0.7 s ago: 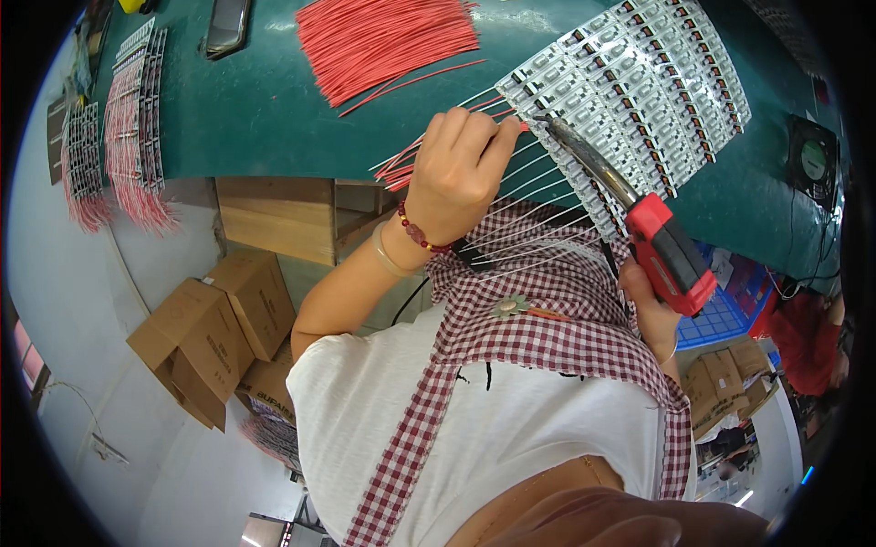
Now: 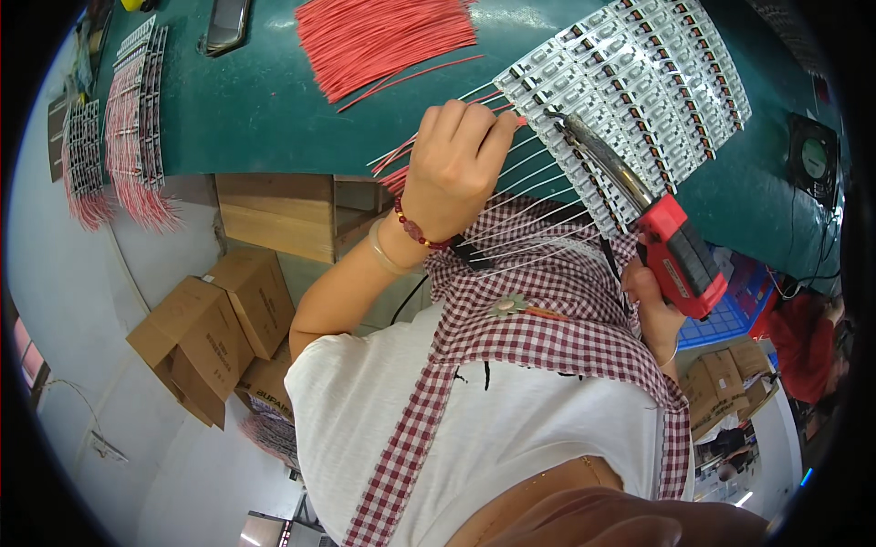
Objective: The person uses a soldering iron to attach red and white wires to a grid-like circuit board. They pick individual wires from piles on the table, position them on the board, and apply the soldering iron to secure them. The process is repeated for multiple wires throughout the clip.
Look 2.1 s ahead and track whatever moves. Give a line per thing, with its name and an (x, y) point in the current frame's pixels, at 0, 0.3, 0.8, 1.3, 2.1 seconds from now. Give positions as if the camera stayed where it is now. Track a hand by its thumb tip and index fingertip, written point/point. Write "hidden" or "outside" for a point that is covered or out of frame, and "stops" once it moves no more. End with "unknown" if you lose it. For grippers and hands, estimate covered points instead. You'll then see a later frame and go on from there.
small bunch of red wires: (402, 178) (413, 187) (412, 184) (409, 180) (418, 192)
left hand: (499, 132)/(512, 116) (505, 146)/(522, 129) (502, 144)/(523, 125) (506, 144)/(521, 126) (511, 155)/(527, 139)
right hand: (632, 269)/(645, 235) (626, 270)/(636, 241) (624, 266)/(628, 258) (625, 273)/(633, 254) (620, 284)/(628, 263)

